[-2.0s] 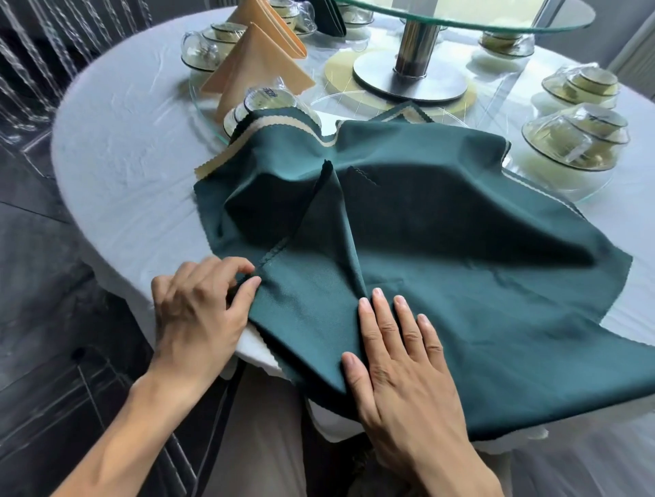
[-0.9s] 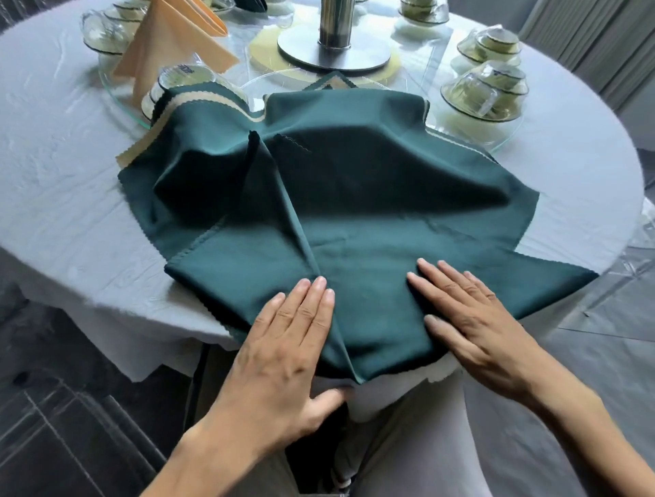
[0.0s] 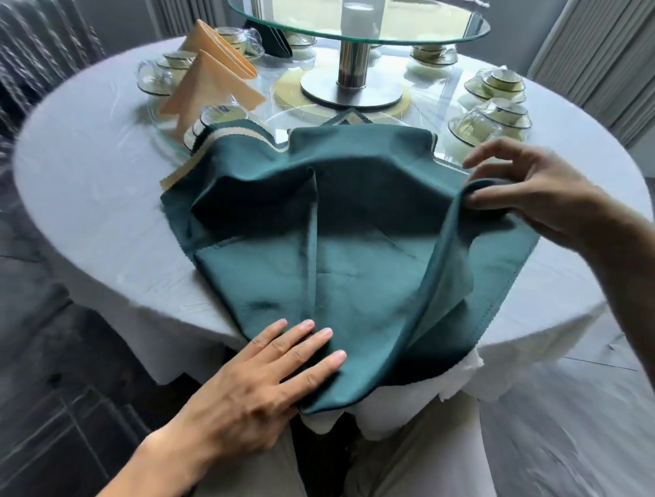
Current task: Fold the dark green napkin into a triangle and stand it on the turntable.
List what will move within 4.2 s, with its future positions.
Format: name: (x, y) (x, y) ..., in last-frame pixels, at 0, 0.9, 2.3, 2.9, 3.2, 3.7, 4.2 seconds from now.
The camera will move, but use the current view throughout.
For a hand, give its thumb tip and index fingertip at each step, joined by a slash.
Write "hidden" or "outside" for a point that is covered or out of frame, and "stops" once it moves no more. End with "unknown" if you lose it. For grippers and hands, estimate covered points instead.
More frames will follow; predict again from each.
dark green napkin: (343, 297) (310, 303) (418, 301) stops
left hand: (287, 382)/(336, 349) (261, 369)/(248, 325) (366, 366)/(356, 311) (358, 374)/(357, 338) (332, 360)/(366, 334) (342, 360)/(372, 343) (337, 367)/(372, 341)
right hand: (467, 210)/(466, 173) (377, 263)/(402, 259) (438, 237)/(453, 259) (465, 226)/(469, 235) (484, 244)/(473, 234) (481, 239)/(486, 242) (463, 253)/(463, 239)

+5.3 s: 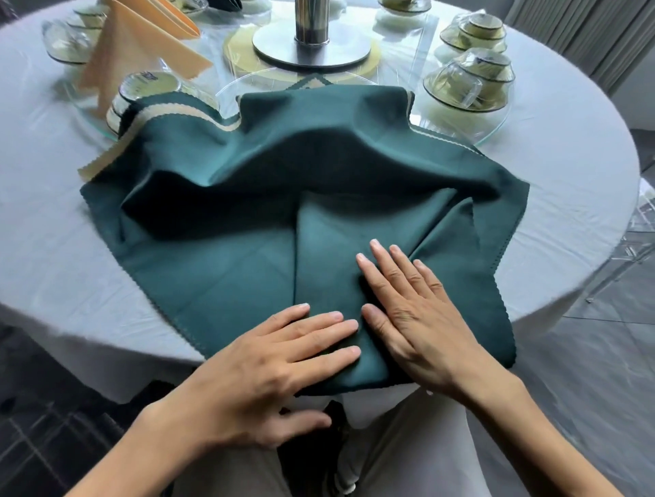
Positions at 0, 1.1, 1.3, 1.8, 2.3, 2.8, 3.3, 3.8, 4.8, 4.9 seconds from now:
dark green napkin: (394, 287) (394, 292) (394, 291) (385, 278) (367, 288) (343, 304) (335, 296) (344, 289) (339, 295) (339, 292)
left hand: (325, 392)/(350, 338) (335, 369)/(360, 339) (314, 350)/(359, 333) (338, 323)/(386, 315) (371, 106)/(374, 107) (338, 223)/(342, 227) (288, 229)/(299, 212) (307, 211)/(330, 168) (332, 167)/(349, 164) (326, 177)/(341, 179)
right hand: (368, 302)/(364, 256) (410, 391)/(414, 321) (417, 375)/(406, 309) (461, 354)/(416, 317) (506, 187)/(444, 169) (424, 264)/(416, 266) (409, 238)/(406, 236) (384, 205)/(377, 196) (347, 179)/(344, 173) (352, 190)/(350, 184)

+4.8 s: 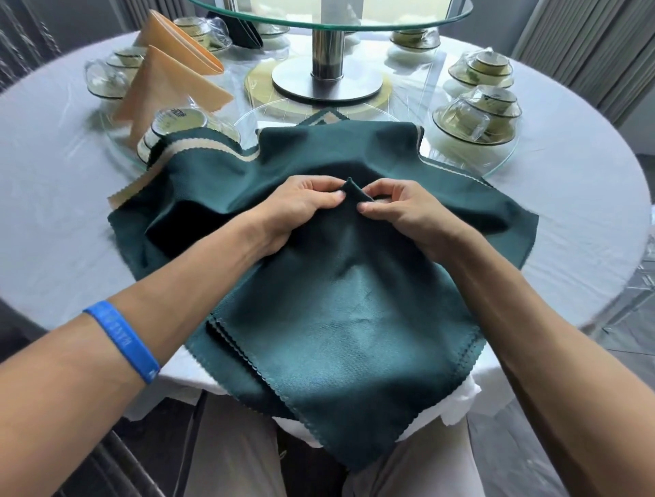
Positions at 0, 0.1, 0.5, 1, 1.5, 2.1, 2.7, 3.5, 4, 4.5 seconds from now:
dark green napkin: (348, 323) (348, 321) (354, 303) (364, 306) (359, 337) (361, 321) (353, 298) (356, 298) (352, 306) (376, 309)
left hand: (344, 200)/(360, 198) (337, 209)/(351, 211) (300, 230)/(315, 220) (297, 292)/(308, 275) (297, 354)/(304, 336) (349, 270)/(342, 261) (364, 351)/(350, 308) (338, 340)/(350, 310) (309, 293)/(315, 265) (346, 280)/(390, 276)
right hand: (358, 211)/(355, 205) (362, 222)/(360, 216) (409, 244)/(408, 245) (447, 309)/(433, 296) (450, 331)/(415, 322) (372, 273)/(381, 264) (364, 316)/(367, 284) (348, 348)/(350, 305) (352, 347)/(351, 308) (355, 355)/(390, 284)

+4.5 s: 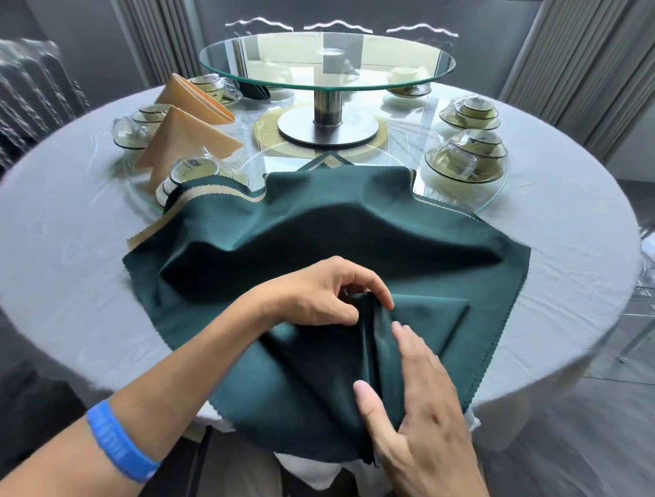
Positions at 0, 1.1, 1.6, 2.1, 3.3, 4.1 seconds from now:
dark green napkin: (374, 343) (345, 333) (344, 334) (342, 344) (369, 310) (356, 349)
left hand: (345, 315)/(387, 311) (298, 375)/(305, 326) (292, 356)/(291, 311) (298, 362)/(303, 322) (364, 363)/(365, 334) (329, 362)/(326, 320)
right hand: (354, 389)/(387, 319) (418, 379)/(402, 350) (413, 362)/(393, 343) (389, 353)/(394, 318) (391, 324)/(376, 321) (376, 348)/(379, 308)

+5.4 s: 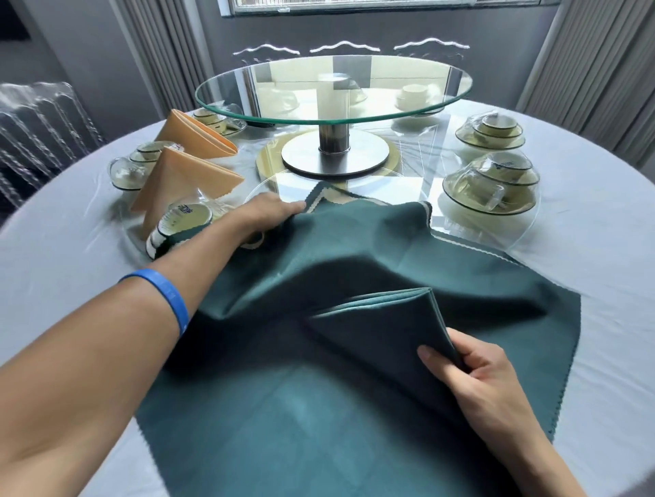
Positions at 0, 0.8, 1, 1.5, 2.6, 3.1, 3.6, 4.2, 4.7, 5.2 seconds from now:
dark green napkin: (399, 333) (514, 257) (387, 223) (285, 227) (159, 180) stops
dark green napkin: (327, 343) (361, 454) (355, 452) (334, 434) stops
stack of beige and green napkins: (251, 241) (60, 447) (114, 395) (178, 430) stops
left hand: (309, 199)/(288, 209) (321, 389)/(342, 360) (296, 384)/(317, 374) (290, 314)/(283, 290) (239, 280)/(238, 262) (260, 301)/(265, 281) (298, 310)/(322, 298) (301, 312)/(307, 278) (239, 302)/(252, 278) (247, 300)/(247, 302)
right hand: (419, 353)/(411, 353) (540, 278)/(521, 270) (412, 248)/(396, 242) (272, 237)/(290, 246) (320, 280)/(328, 302) (458, 258)/(469, 258) (401, 285)/(434, 298) (427, 284)/(432, 299) (400, 297)/(399, 291) (408, 330)/(439, 335)

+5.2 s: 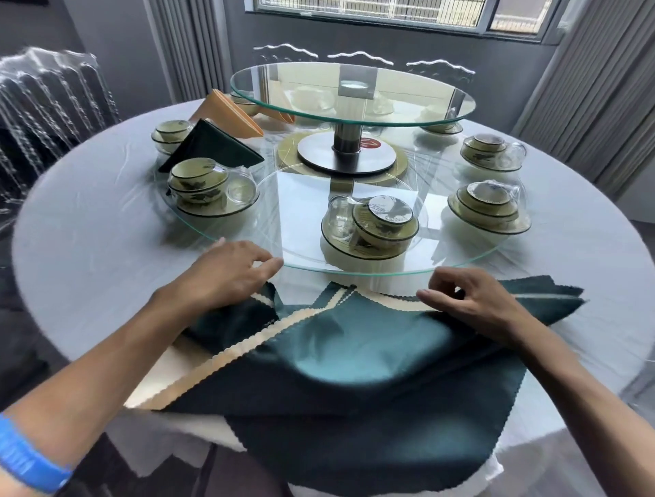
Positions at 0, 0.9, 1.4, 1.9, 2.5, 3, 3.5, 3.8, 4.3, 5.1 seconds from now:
dark green napkin: (368, 374) (375, 417) (374, 323) (361, 319) (348, 329) (353, 333) (357, 335) (356, 338) (353, 325) (364, 318)
stack of beige and green napkins: (220, 361) (322, 387) (303, 217) (207, 238) stops
left hand: (285, 259)/(279, 264) (321, 434)/(315, 404) (308, 251)/(305, 250) (329, 267)/(335, 256) (270, 452)/(296, 428) (280, 393)/(288, 401) (288, 419)/(291, 420) (304, 451)/(305, 436) (321, 398)/(292, 413) (340, 352)/(337, 326)
right hand: (418, 293)/(440, 303) (442, 409)/(422, 364) (472, 232)/(461, 228) (412, 239)/(406, 218) (376, 415)/(362, 370) (398, 443)/(377, 391) (425, 494)/(390, 404) outside/(388, 412) (450, 416)/(433, 397) (397, 362)/(398, 323)

